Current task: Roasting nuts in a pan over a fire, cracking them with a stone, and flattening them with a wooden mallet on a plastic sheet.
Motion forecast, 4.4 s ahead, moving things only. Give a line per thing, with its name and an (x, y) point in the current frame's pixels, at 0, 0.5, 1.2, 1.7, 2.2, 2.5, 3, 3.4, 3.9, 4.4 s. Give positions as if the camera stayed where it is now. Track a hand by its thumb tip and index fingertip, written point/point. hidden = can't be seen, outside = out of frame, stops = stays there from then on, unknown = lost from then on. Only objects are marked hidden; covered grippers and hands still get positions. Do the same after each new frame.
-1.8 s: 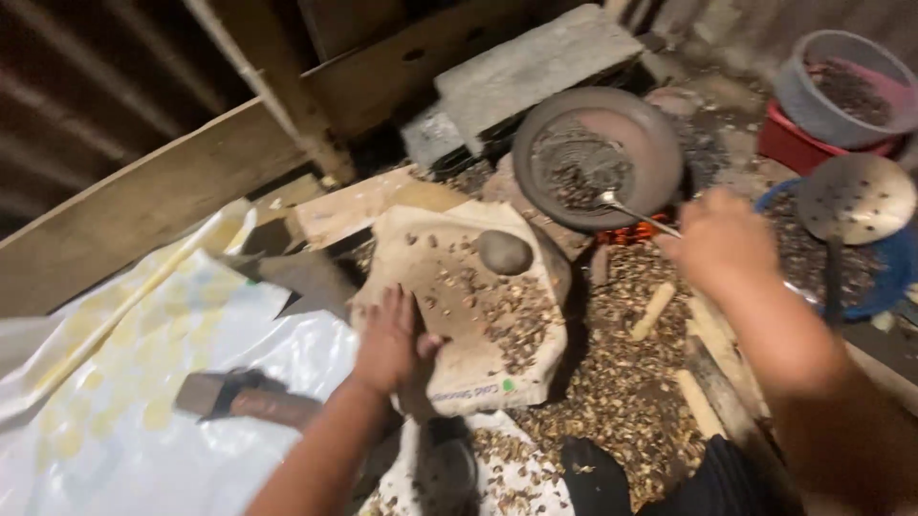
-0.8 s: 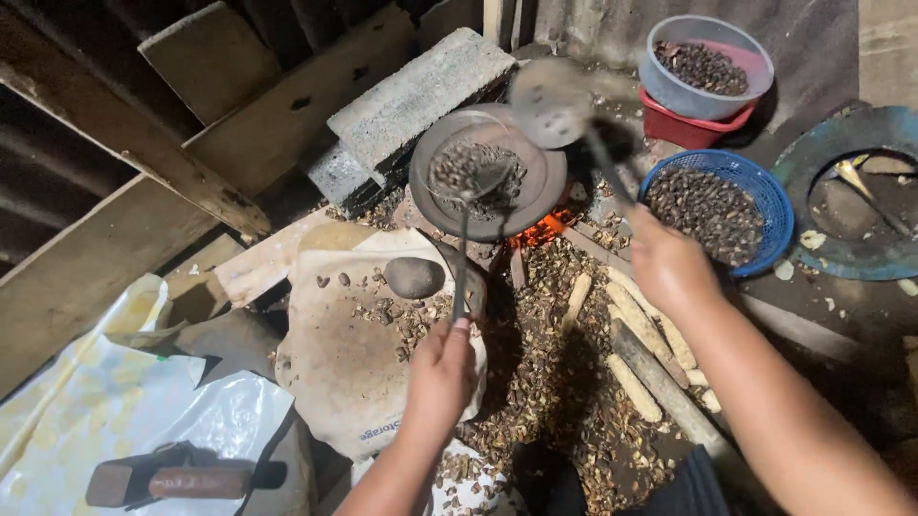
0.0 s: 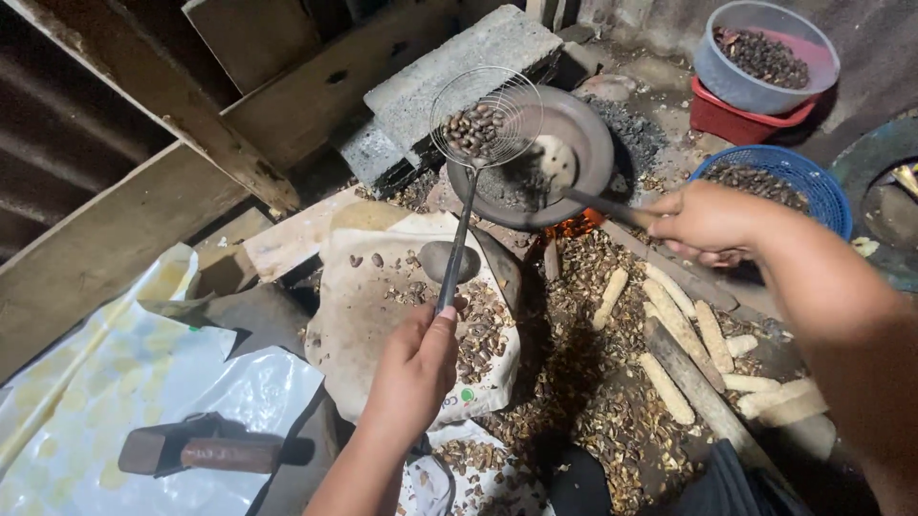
wire mesh strainer ladle: (483, 126) (480, 127) (476, 135) (520, 171) (520, 167) (520, 167) (520, 167) (520, 158) (518, 162) (518, 170)
perforated metal skimmer: (546, 166) (542, 129) (541, 133) (792, 165) (764, 166) stops
left hand: (447, 316)/(467, 322) (443, 312)/(465, 314) (445, 307)/(466, 310) (501, 302)/(511, 308) (424, 344)/(413, 342) (414, 393)/(374, 338) (401, 382)/(376, 344) (425, 333)/(377, 306) (588, 425)/(610, 408) (464, 356)/(456, 368)
right hand: (652, 233)/(630, 231) (637, 249)/(631, 211) (641, 261)/(638, 224) (752, 319)/(777, 295) (545, 275)/(567, 275) (556, 279)/(563, 262) (572, 253)/(566, 253) (535, 272)/(549, 256) (625, 269)/(613, 251) (508, 166)/(533, 152)

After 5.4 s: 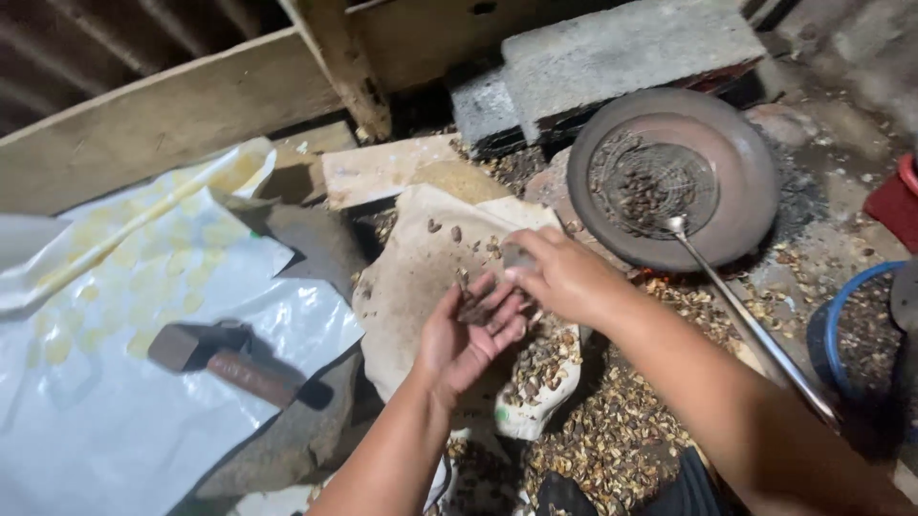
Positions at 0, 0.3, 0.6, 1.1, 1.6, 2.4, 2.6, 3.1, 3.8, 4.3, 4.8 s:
round grey stone: (519, 258) (510, 271) (522, 276) (522, 301) (507, 292) (493, 297) (493, 302) (490, 291) (486, 305) (478, 290) (460, 302)
left hand: (457, 283)/(485, 278) (412, 320)/(428, 318) (446, 321)/(453, 313) (479, 317)/(467, 307) (450, 314)/(445, 301) (443, 321)/(440, 307) (461, 320)/(451, 313) (467, 324)/(453, 313) (453, 318)/(443, 313) (434, 323)/(431, 316) (435, 330)/(421, 310)
right hand: (519, 268)/(514, 240) (492, 303)/(496, 262) (505, 310)/(509, 264) (509, 319)/(510, 282) (490, 305)/(492, 272) (478, 308)/(472, 275) (478, 324)/(475, 287) (477, 309)/(469, 276) (478, 323)/(470, 289) (465, 309)/(466, 273) (443, 327)/(435, 296)

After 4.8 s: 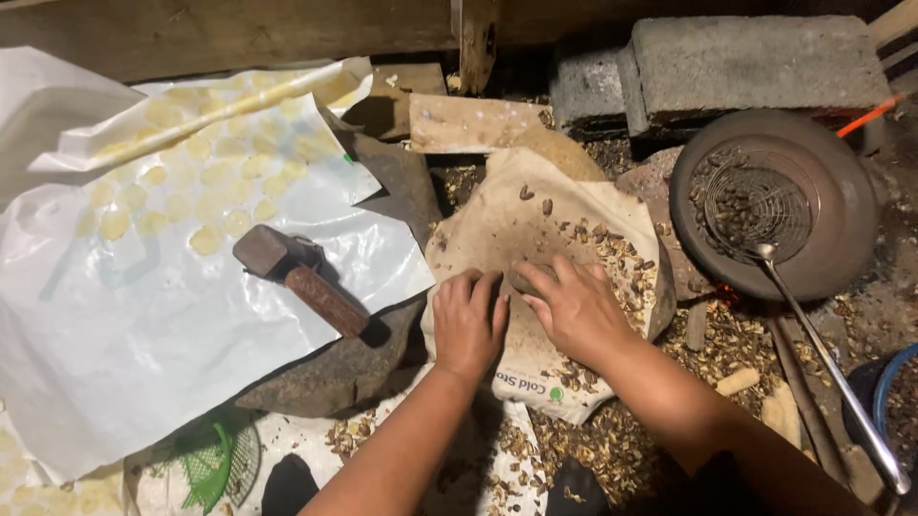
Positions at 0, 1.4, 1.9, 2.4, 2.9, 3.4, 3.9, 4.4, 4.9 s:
round grey stone: (532, 275) (540, 286) (527, 271) (545, 290) (527, 266) (506, 275) (508, 275) (537, 259) (525, 261)
left hand: (510, 297)/(500, 273) (514, 287)/(504, 281) (488, 295)/(488, 282) (511, 292)/(504, 284) (485, 289)/(484, 277) (487, 311)/(469, 283) (482, 306)/(480, 291) (505, 284)/(497, 271) (489, 278)/(481, 246)
right hand: (526, 295)/(522, 262) (541, 301)/(536, 265) (530, 288)/(533, 254) (539, 307)/(535, 269) (525, 283)/(527, 246) (504, 298)/(497, 265) (509, 297)/(504, 268) (538, 280)/(532, 243) (522, 283)/(525, 253)

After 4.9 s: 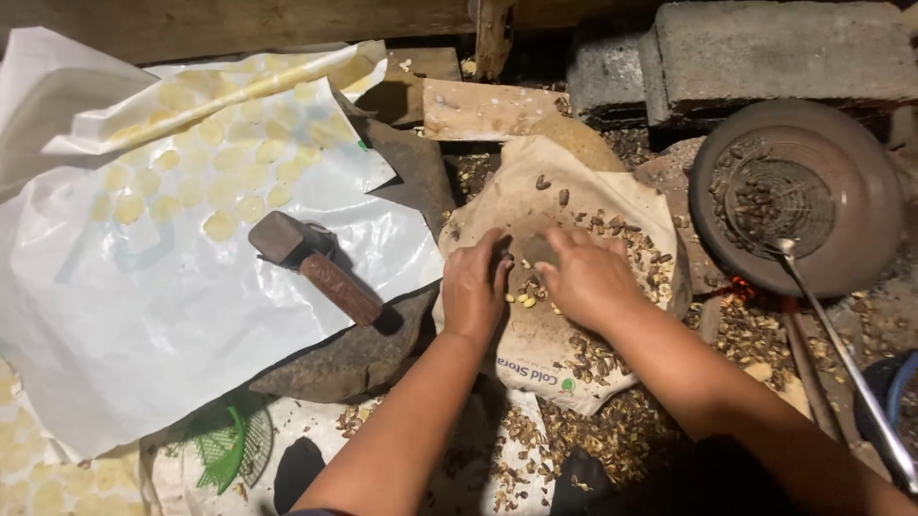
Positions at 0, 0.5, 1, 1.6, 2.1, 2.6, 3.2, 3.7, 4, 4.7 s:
round grey stone: (542, 249) (504, 258) (541, 245) (607, 223) stops
left hand: (506, 265)/(499, 233) (492, 269)/(478, 231) (500, 270)/(485, 235) (536, 301)/(533, 289) (518, 292)/(522, 282) (544, 350)/(543, 333) (525, 280)/(519, 271) (484, 281)/(489, 276) (466, 285)/(467, 283) (487, 268)/(483, 271)
right hand: (539, 271)/(543, 240) (516, 274)/(504, 240) (543, 262)/(522, 230) (602, 304)/(591, 296) (592, 302)/(585, 292) (584, 310)/(580, 301) (560, 314)/(562, 305) (578, 295)/(561, 294) (534, 306)/(533, 294) (526, 309)/(522, 301)

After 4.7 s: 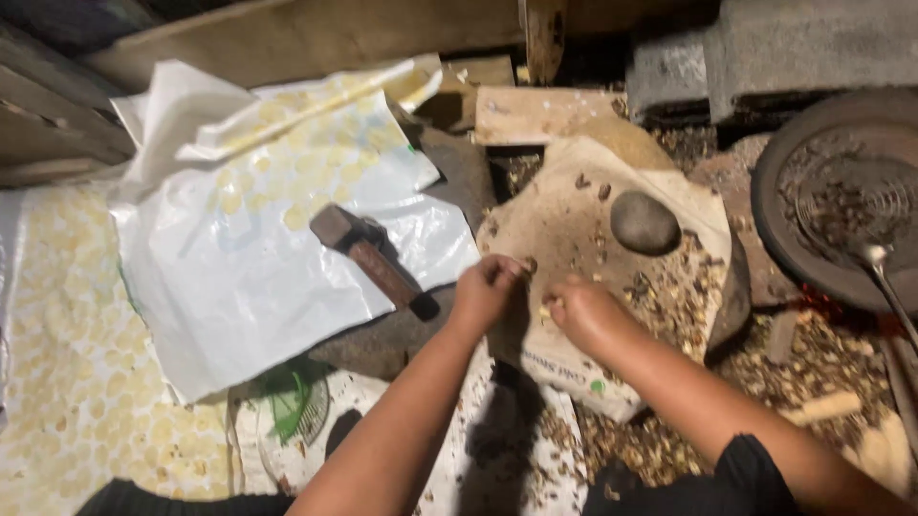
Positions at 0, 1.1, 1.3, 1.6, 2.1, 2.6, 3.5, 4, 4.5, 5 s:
wooden-handled mallet: (360, 251) (360, 251) (360, 251) (360, 251) (329, 227) (345, 133) (309, 128) (325, 172) (291, 176) (296, 211)
handful of pale shelled kernels: hidden (499, 329) (535, 324) (409, 163) (295, 238) hidden hidden hidden hidden hidden
left hand: (515, 262)/(513, 266) (483, 308)/(496, 305) (509, 300)/(523, 306) (351, 132)/(380, 134) (230, 212)/(259, 206) (362, 186)/(355, 184) (342, 212)/(335, 192) (304, 236)/(302, 229) (314, 227)/(301, 211) (283, 249)/(283, 243)
right hand: (550, 303)/(548, 296) (524, 286)/(531, 282) (525, 310)/(516, 303) (597, 261)/(594, 241) (345, 255)/(375, 236) (360, 172)/(389, 159) (325, 175)/(360, 168) (342, 206)/(374, 206) (307, 218)/(329, 213) (319, 235)/(347, 227)

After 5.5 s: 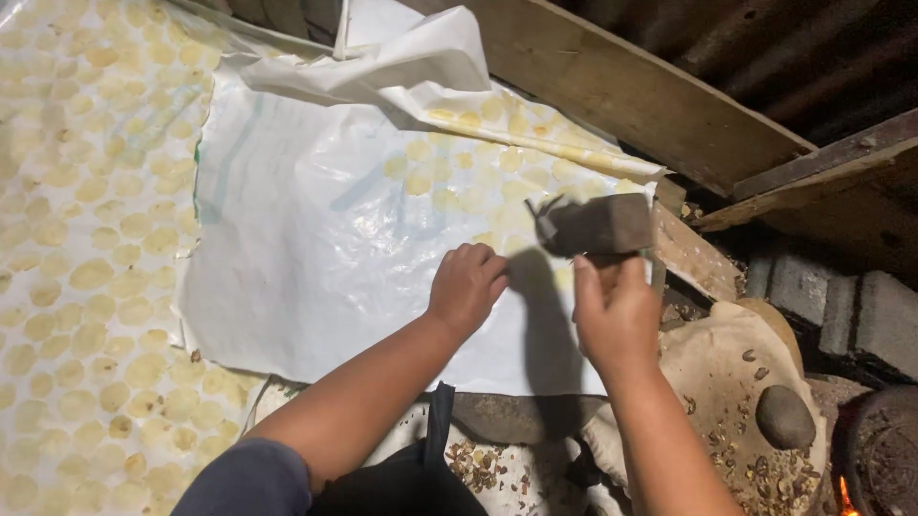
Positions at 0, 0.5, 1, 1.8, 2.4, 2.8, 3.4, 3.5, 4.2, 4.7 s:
wooden-handled mallet: (598, 229) (531, 267) (545, 262) (482, 249) (460, 203) (454, 197) (447, 243) (446, 224) (472, 91) (421, 198)
left hand: (505, 280)/(502, 270) (454, 280)/(462, 269) (461, 266)/(461, 241) (423, 231)/(421, 228) (415, 242)/(414, 231) (415, 246)/(414, 244) (397, 238)/(397, 240) (400, 240)/(399, 241) (413, 240)/(409, 202) (368, 253)/(380, 235)
right hand: (572, 262)/(601, 274) (527, 300)/(550, 299) (521, 302)/(538, 308) (494, 281)/(520, 285) (470, 236)/(498, 236) (469, 233)/(496, 236) (460, 278)/(490, 272) (464, 258)/(491, 259) (486, 163)/(500, 148) (436, 231)/(470, 229)

